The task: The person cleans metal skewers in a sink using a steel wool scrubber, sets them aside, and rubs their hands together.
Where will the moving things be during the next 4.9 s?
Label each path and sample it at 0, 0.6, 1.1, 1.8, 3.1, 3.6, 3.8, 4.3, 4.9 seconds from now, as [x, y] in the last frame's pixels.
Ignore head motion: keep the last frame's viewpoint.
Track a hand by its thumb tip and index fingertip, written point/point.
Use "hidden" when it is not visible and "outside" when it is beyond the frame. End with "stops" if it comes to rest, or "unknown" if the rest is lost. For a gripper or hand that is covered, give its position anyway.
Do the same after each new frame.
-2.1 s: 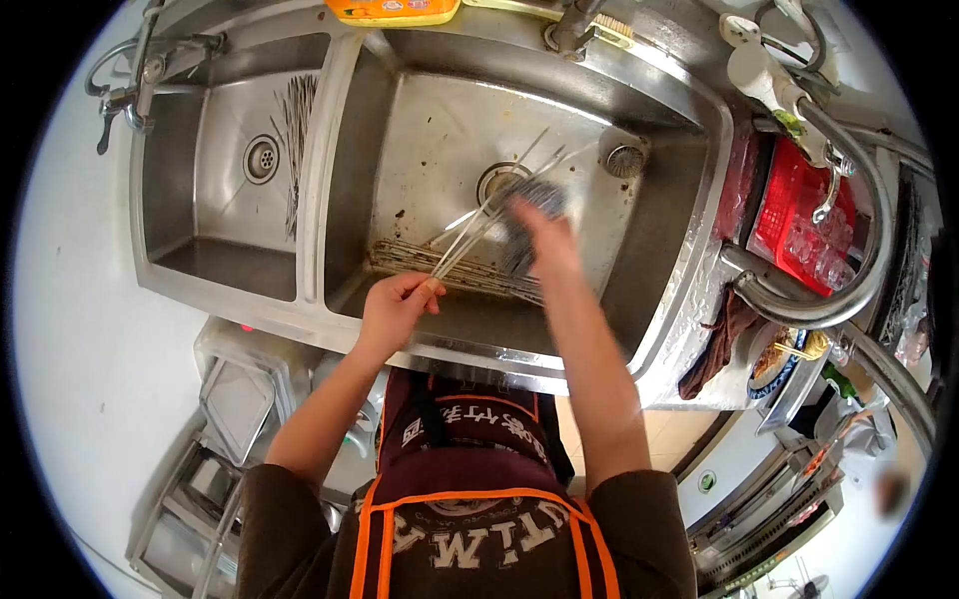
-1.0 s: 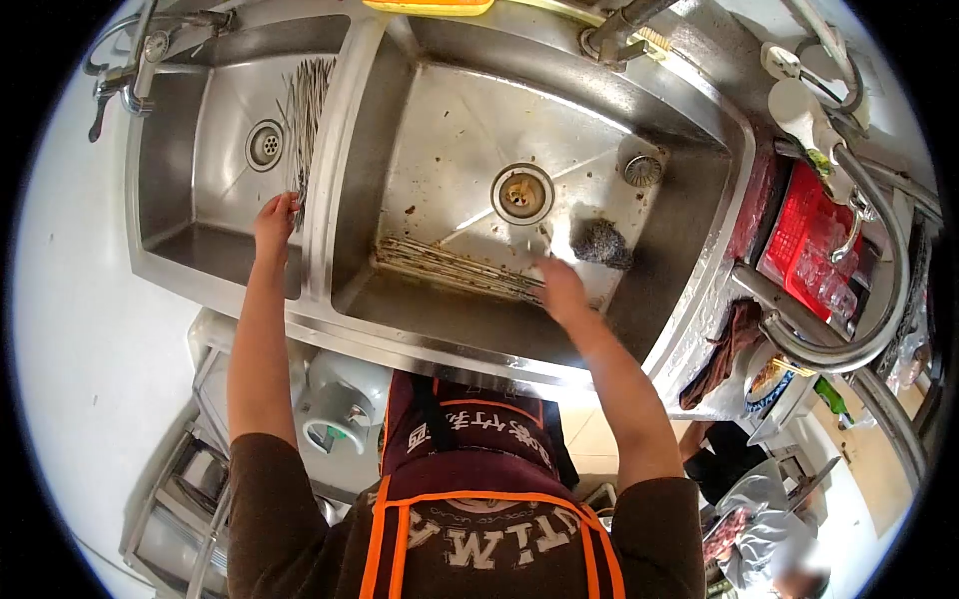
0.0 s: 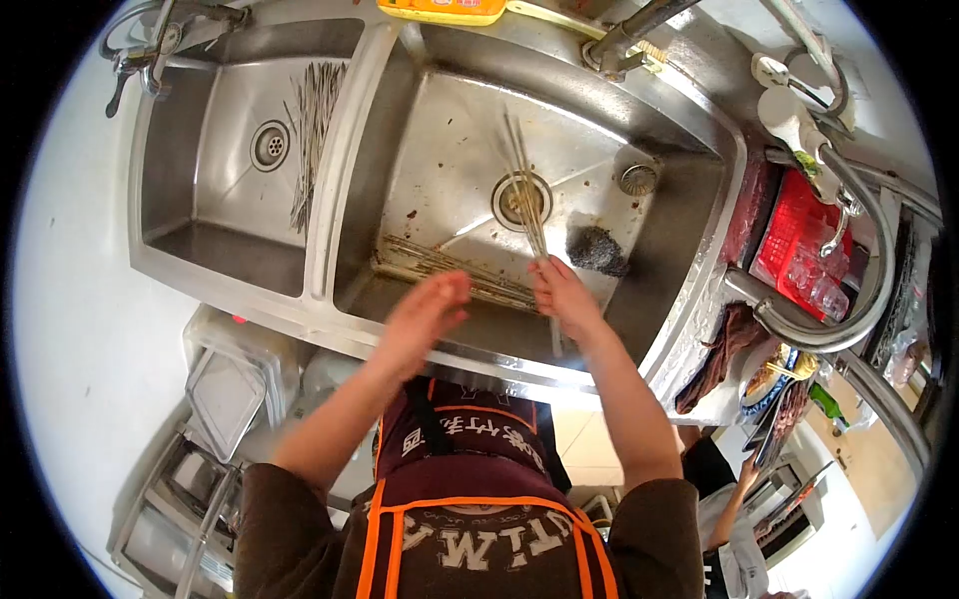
steel wool scrubber: [596, 250] [596, 250] [592, 251] [536, 265] [522, 259] [515, 268] [510, 264] [529, 260] [562, 266]
bunch of metal skewers: [532, 222] [499, 179] [495, 175] [537, 194] [508, 207] [510, 207] [510, 200] [504, 209] [249, 172]
left hand: [447, 287]/[461, 279] [469, 214]/[491, 229] [489, 191]/[496, 194] [507, 260]/[508, 265] [480, 275]/[478, 286] [474, 280]/[475, 290] [474, 277]/[475, 286] [475, 285]/[475, 292] [258, 223]/[271, 227]
right hand: [539, 268]/[531, 276] [494, 181]/[485, 183] [589, 279]/[599, 241] [522, 252]/[521, 243] [515, 236]/[515, 225] [518, 251]/[510, 241] [497, 248]/[498, 236] [523, 237]/[528, 233] [560, 248]/[566, 243]

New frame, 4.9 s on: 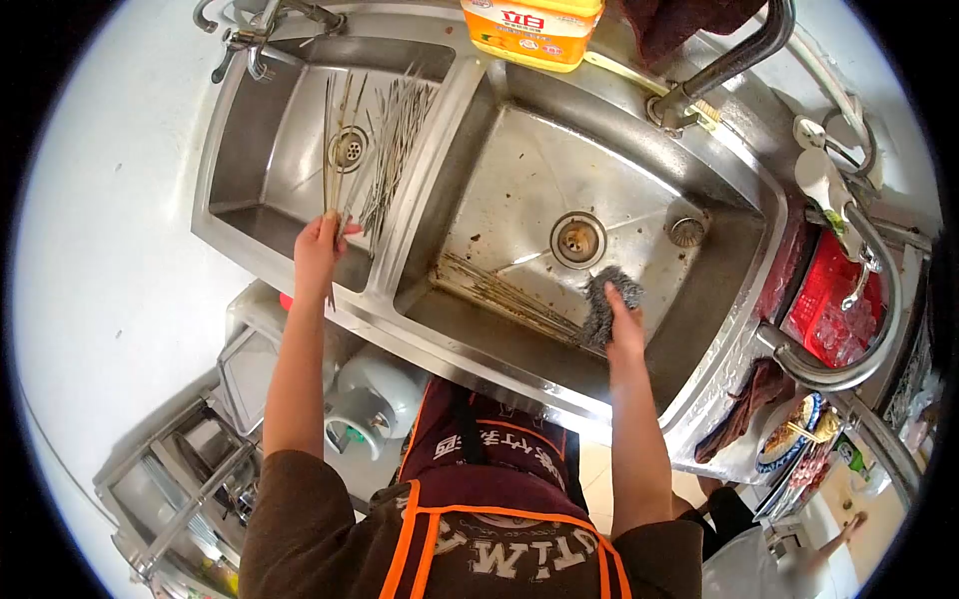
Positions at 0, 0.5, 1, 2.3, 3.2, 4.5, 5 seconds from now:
steel wool scrubber: [608, 304] [589, 313] [547, 299] [544, 305] [699, 246] [572, 310] [562, 309]
bunch of metal skewers: [337, 168] [323, 162] [580, 235] [571, 251] [537, 250] [571, 205] [613, 248]
left hand: [339, 215]/[349, 222] [333, 202]/[339, 201] [525, 298]/[522, 312] [523, 306]/[521, 317] [497, 304]/[497, 313] [514, 281]/[530, 271] [544, 307]/[547, 318]
right hand: [609, 287]/[615, 284] [586, 297]/[588, 288] [542, 285]/[542, 273] [549, 288]/[546, 279] [709, 230]/[704, 228] [585, 289]/[575, 279] [559, 295]/[561, 291]

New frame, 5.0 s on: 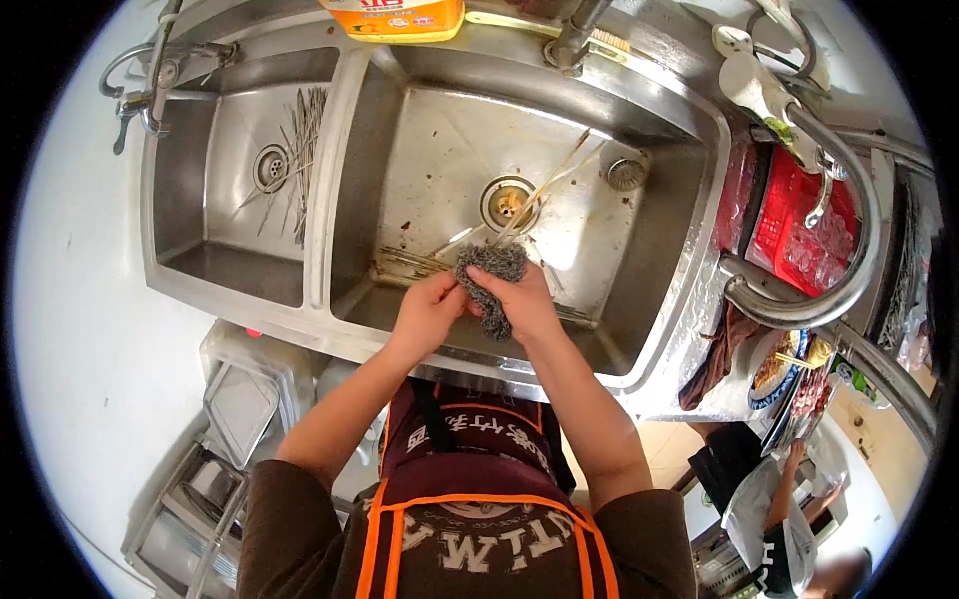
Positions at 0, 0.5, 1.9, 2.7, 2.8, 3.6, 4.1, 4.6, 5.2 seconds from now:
steel wool scrubber: [490, 282] [560, 249] [625, 194] [605, 246] [605, 246] [605, 246] [605, 246] [605, 246] [544, 261]
bunch of metal skewers: [529, 207] [503, 224] [405, 265] hidden hidden hidden hidden hidden hidden
bunch of metal skewers: hidden hidden hidden [457, 283] [457, 283] [516, 223] [504, 183] [495, 191] [507, 189]
left hand: [466, 284]/[474, 294] [448, 295]/[455, 312] [374, 309]/[389, 307] [266, 235]/[265, 225] [269, 234]/[270, 222] [363, 264]/[379, 253] [425, 272]/[441, 272] [474, 242]/[483, 251] [480, 253]/[488, 257]
right hand: [475, 269]/[479, 264] [559, 224]/[563, 236] [600, 211]/[630, 187] [515, 303]/[517, 298] [511, 299]/[513, 293] [532, 265]/[527, 280] [502, 173]/[492, 174] [470, 224]/[467, 225] [548, 257]/[545, 248]

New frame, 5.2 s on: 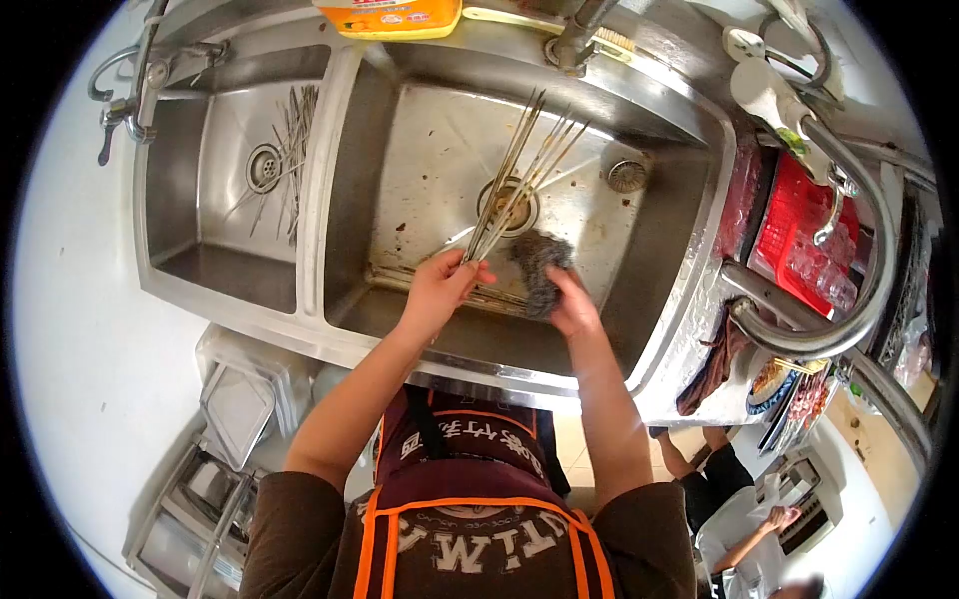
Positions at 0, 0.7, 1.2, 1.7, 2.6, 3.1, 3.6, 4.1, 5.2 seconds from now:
steel wool scrubber: [542, 268] [515, 286] [647, 204] [531, 253] [602, 221] [613, 193] [548, 294] [490, 301] [517, 258]
bunch of metal skewers: [505, 195] [526, 228] [476, 233] [491, 227] [467, 231] [471, 248] [250, 173] [253, 193] [444, 247]
left hand: [476, 261]/[485, 265] [482, 287]/[482, 300] [436, 314]/[437, 325] [452, 311]/[453, 330] [425, 310]/[427, 330] [433, 313]/[433, 334] [259, 256]/[265, 256] [258, 253]/[266, 256] [414, 326]/[410, 336]
right hand: [547, 264]/[543, 254] [502, 279]/[504, 264] [658, 191]/[649, 190] [518, 228]/[529, 229] [608, 197]/[593, 199] [619, 172]/[615, 176] [549, 267]/[546, 266] [492, 275]/[488, 269] [509, 229]/[528, 223]

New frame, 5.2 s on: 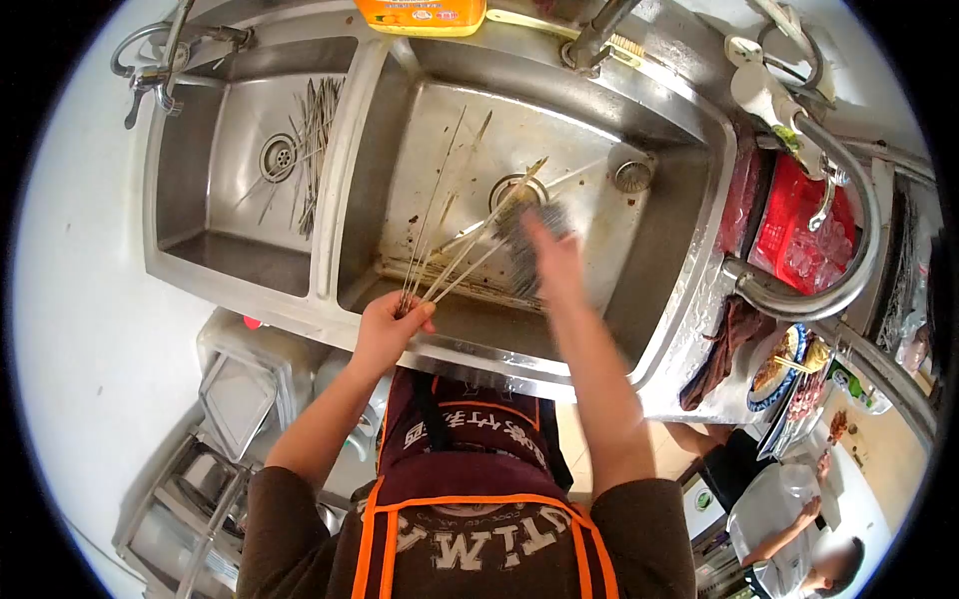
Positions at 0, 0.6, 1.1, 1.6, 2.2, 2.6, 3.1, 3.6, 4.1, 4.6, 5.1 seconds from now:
steel wool scrubber: [532, 244] [581, 210] [532, 279] [446, 271] [495, 253] [452, 276] [565, 189] [501, 251] [565, 211] [606, 188] [502, 248]
bunch of metal skewers: [462, 232] [455, 227] [243, 176] [339, 157] [474, 227] [475, 212] [458, 223] [473, 204] [475, 219] [476, 227] [469, 230]
left hand: [430, 307]/[425, 318] [428, 301]/[424, 314] [271, 234]/[278, 237] [329, 253]/[335, 249] [417, 291]/[415, 288] [423, 278]/[420, 276] [419, 274]/[421, 276] [445, 262]/[441, 260] [443, 277]/[441, 285] [420, 292]/[418, 299] [416, 288]/[415, 295]
right hand: [525, 216]/[541, 214] [584, 184]/[577, 187] [537, 256]/[533, 255] [442, 255]/[452, 242] [486, 221]/[495, 208] [437, 263]/[443, 246] [566, 161]/[562, 161] [476, 250]/[480, 234] [557, 194]/[556, 182] [612, 164]/[613, 167] [489, 225]/[504, 213]

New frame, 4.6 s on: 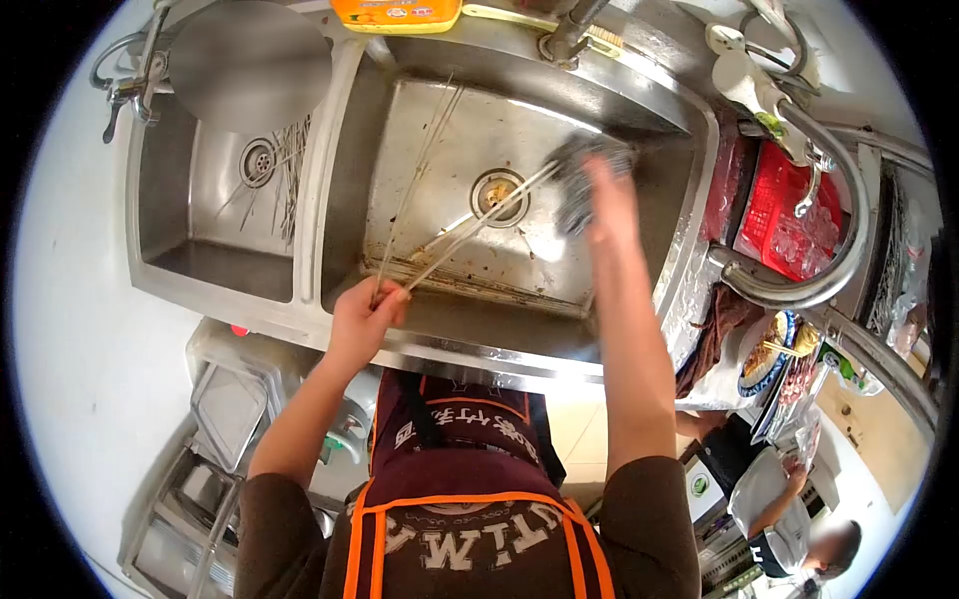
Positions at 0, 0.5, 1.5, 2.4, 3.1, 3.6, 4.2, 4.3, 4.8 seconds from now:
steel wool scrubber: [587, 180] [484, 245] [480, 275] [546, 198] [616, 194] [566, 194] [555, 195] [619, 180] [523, 209]
bunch of metal skewers: [457, 225] [450, 227] [271, 165] [491, 212] [468, 215] [493, 232] [481, 232] [485, 218] [466, 233]
left hand: [403, 292]/[401, 299] [399, 289]/[399, 296] [267, 235]/[282, 229] [421, 290]/[422, 299] [400, 281]/[397, 291] [428, 287]/[427, 296] [425, 285]/[430, 287] [420, 288]/[427, 287] [412, 288]/[415, 288]
right hand: [592, 156]/[594, 159] [470, 222]/[485, 209] [468, 258]/[475, 245] [537, 173]/[533, 172] [618, 174]/[607, 178] [568, 169]/[570, 177] [552, 175]/[569, 189] [629, 159]/[619, 160] [515, 187]/[513, 193]

